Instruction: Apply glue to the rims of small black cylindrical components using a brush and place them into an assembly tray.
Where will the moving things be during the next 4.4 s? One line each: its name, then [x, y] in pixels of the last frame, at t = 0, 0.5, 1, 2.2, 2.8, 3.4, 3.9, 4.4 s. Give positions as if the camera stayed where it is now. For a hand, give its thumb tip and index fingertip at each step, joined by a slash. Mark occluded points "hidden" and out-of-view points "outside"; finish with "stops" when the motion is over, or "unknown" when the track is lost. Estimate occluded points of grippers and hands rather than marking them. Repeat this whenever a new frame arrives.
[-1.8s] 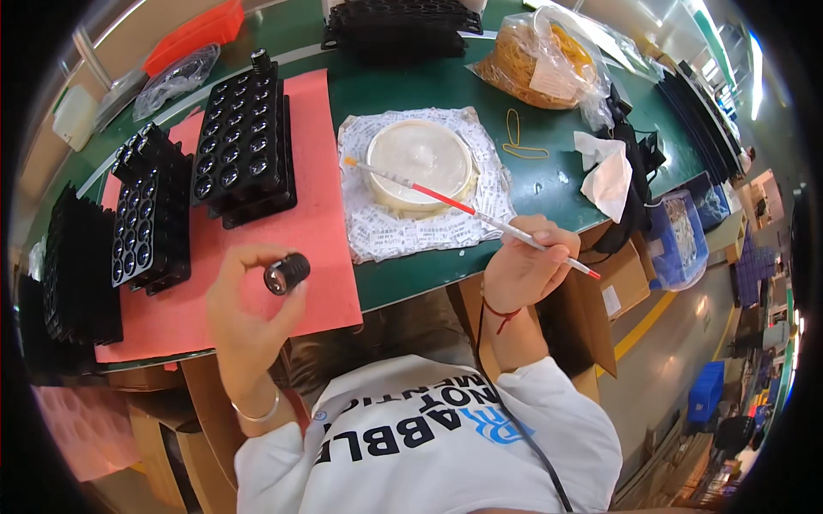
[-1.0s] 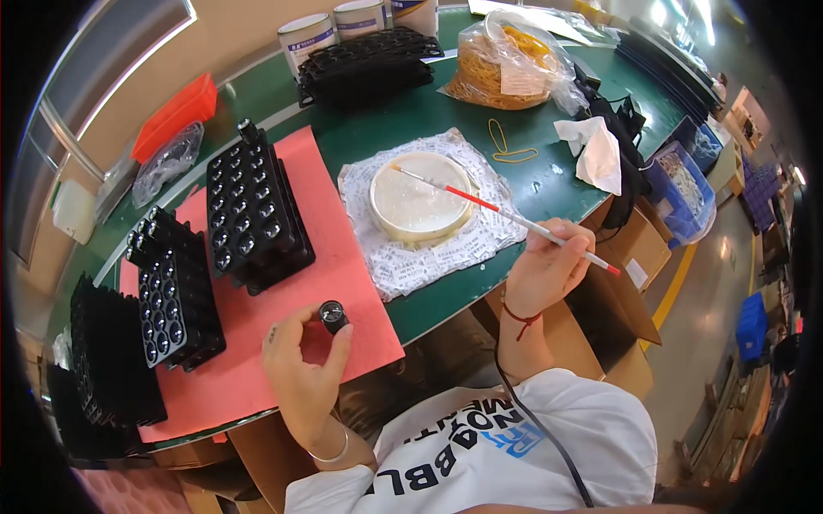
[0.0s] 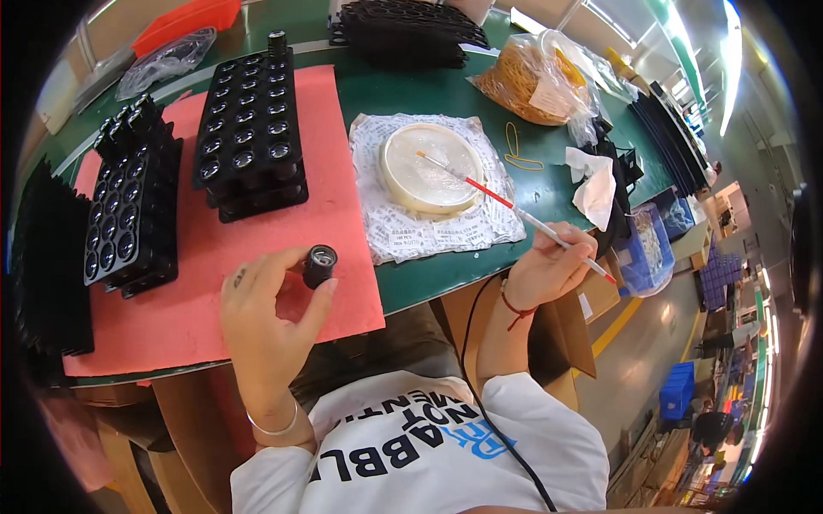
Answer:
red and white glue brush: [517, 211] [513, 215] [457, 265] [459, 275] [452, 259] [446, 254] [452, 261] [460, 268]
small black cylindrical component: [319, 265] [309, 262] [302, 257] [300, 262] [239, 288] [115, 142] hidden hidden
left hand: [324, 285]/[305, 262] [317, 281]/[294, 261] [312, 275]/[285, 255] [315, 279]/[289, 261] [254, 300]/[227, 270] [138, 150]/[119, 146] [186, 98]/[154, 92] [278, 45]/[253, 34]
right hand: [592, 250]/[565, 236] [597, 248]/[570, 237] [570, 276]/[539, 272] [571, 276]/[540, 276] [563, 284]/[533, 278] [549, 288]/[523, 279] [546, 294]/[522, 278] [533, 299]/[510, 285]

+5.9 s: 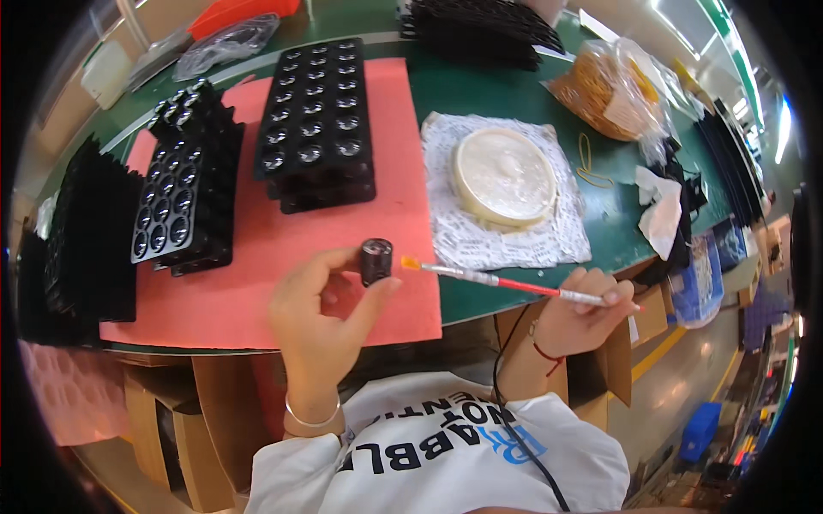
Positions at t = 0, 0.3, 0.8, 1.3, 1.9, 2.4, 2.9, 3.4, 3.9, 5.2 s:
red and white glue brush: [525, 288] [512, 295] [513, 287] [511, 293] [513, 292] [518, 283] [523, 275] [525, 274] [522, 273] [591, 244]
small black cylindrical component: [375, 261] [376, 263] [369, 260] [372, 262] [369, 266] [349, 279] [154, 142] [166, 132] [162, 135] hidden
black plastic tray with round pockets: [314, 105] [314, 105] [314, 105] [314, 105] [314, 105] [314, 105] [314, 105] [314, 105] [314, 105] [360, 21]
left hand: [386, 279]/[356, 261] [390, 285]/[359, 265] [378, 281]/[354, 260] [381, 282]/[357, 264] [372, 284]/[362, 264] [350, 294]/[331, 263] [160, 150]/[147, 145] [177, 142]/[158, 138] [172, 146]/[156, 147] [390, 56]/outside
right hand: [637, 305]/[610, 303] [628, 307]/[599, 302] [624, 306]/[596, 300] [625, 310]/[597, 308] [623, 310]/[595, 307] [623, 314]/[596, 307] [623, 309]/[597, 303] [625, 306]/[597, 300] [624, 304]/[595, 299] [658, 294]/[641, 285]

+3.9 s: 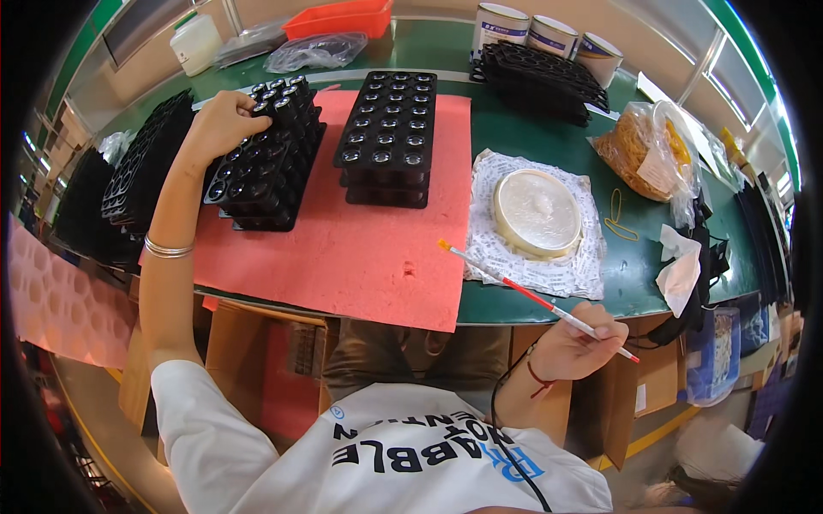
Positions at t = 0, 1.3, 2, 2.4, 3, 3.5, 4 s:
red and white glue brush: [538, 299] [605, 287] [607, 285] [621, 272] [627, 269] [600, 274] [594, 279]
black plastic tray with round pockets: [390, 120] [439, 61] [558, 71] [540, 70] stops
small black cylindrical component: hidden hidden hidden [363, 162] [351, 165] [422, 261] [425, 261]
left hand: [264, 123]/[248, 119] [459, 95]/[430, 21] [531, 81]/[548, 60] [386, 171]/[377, 129] [351, 178]/[334, 168] [419, 278]/[409, 255] [416, 275]/[412, 251]
right hand: [625, 342]/[599, 334] [661, 343]/[646, 332] [658, 348]/[644, 332] [663, 344]/[656, 330] [671, 332]/[653, 318] [664, 334]/[639, 320] [658, 329]/[632, 320]

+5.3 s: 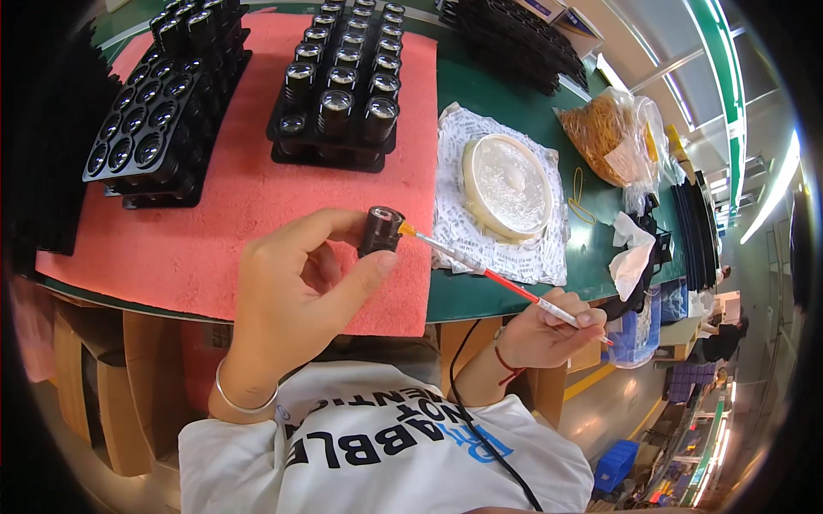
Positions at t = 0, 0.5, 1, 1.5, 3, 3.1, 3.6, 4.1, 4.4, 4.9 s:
red and white glue brush: [512, 285] [511, 295] [506, 290] [512, 283] [512, 277] [506, 279] [570, 277] [551, 263] [515, 294] [501, 293]
small black cylindrical component: [298, 84] [298, 84] [298, 84] [298, 84] [298, 84] [293, 79] [383, 265] [380, 250] [376, 236] [378, 242]
left hand: [382, 259]/[366, 233] [380, 258]/[366, 233] [378, 259]/[365, 230] [375, 267]/[361, 231] [280, 96]/[265, 57] [284, 96]/[272, 62] [368, 276]/[371, 246] [370, 276]/[363, 243] [378, 264]/[354, 232] [376, 272]/[360, 241]
right hand: [604, 334]/[583, 322] [608, 336]/[587, 326] [601, 335]/[580, 326] [603, 340]/[581, 333] [598, 338]/[574, 323] [597, 339]/[572, 322] [621, 346]/[602, 321] [617, 325]/[596, 309] [613, 329]/[592, 322] [607, 332]/[584, 322]

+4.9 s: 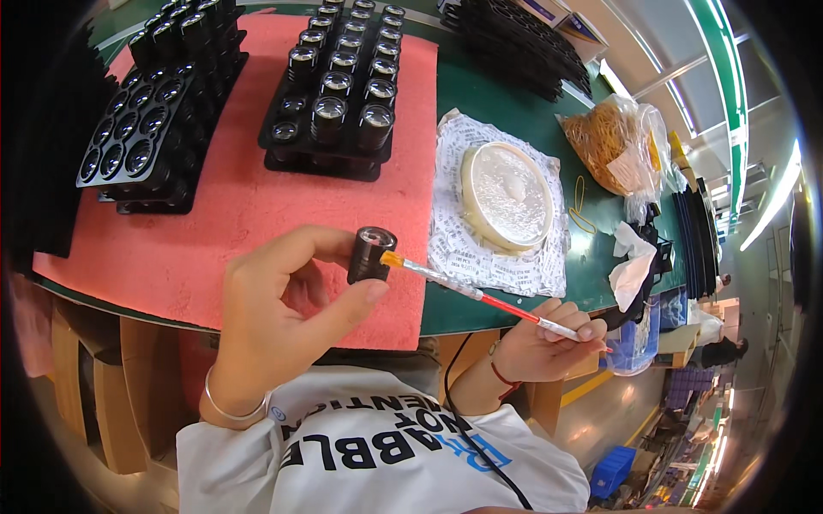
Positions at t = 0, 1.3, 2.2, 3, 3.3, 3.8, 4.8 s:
red and white glue brush: [499, 305] [496, 305] [504, 285] [509, 283] [516, 275] [575, 295] [503, 299]
small black cylindrical component: [372, 254] [364, 253] [179, 46] stops
small black cylindrical component: [327, 118] [327, 118] [327, 118] [327, 118] [305, 120] [356, 269] [360, 259]
left hand: [369, 284]/[353, 252] [360, 282]/[356, 246] [179, 63]/[161, 52] [286, 124]/[260, 89] [316, 143]/[305, 114] [352, 287]/[353, 258] [371, 284]/[344, 259]
right hand: [606, 345]/[583, 336] [601, 347]/[578, 336] [598, 344]/[569, 331] [596, 345]/[569, 331] [598, 348]/[578, 323] [616, 359]/[599, 330] [608, 335]/[583, 329]

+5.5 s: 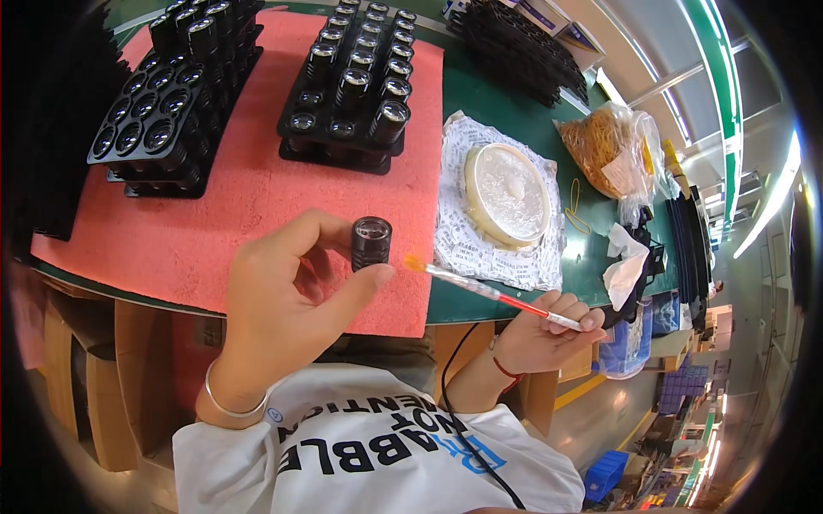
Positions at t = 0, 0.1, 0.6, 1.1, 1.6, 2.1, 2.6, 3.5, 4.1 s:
red and white glue brush: [507, 299] [502, 302] [496, 295] [504, 285] [501, 282] [502, 282] [502, 280] [560, 263] [500, 287]
small black cylindrical component: [370, 243] [372, 243] [371, 251] [335, 248] [171, 43] stops
small black cylindrical component: [352, 87] [352, 87] [352, 87] [352, 87] [352, 87] [352, 87] [349, 83] [365, 234] [370, 233]
left hand: [378, 270]/[356, 250] [381, 270]/[354, 250] [374, 282]/[356, 257] [336, 274]/[326, 230] [169, 55]/[148, 50] [159, 50]/[146, 55] [338, 99]/[326, 68] [357, 263]/[352, 226] [370, 259]/[353, 231]
right hand: [606, 334]/[584, 325] [604, 335]/[581, 326] [600, 330]/[576, 323] [598, 335]/[574, 325] [594, 332]/[570, 321] [593, 335]/[565, 321] [592, 336]/[564, 322] [625, 328]/[599, 313] [604, 328]/[581, 320]

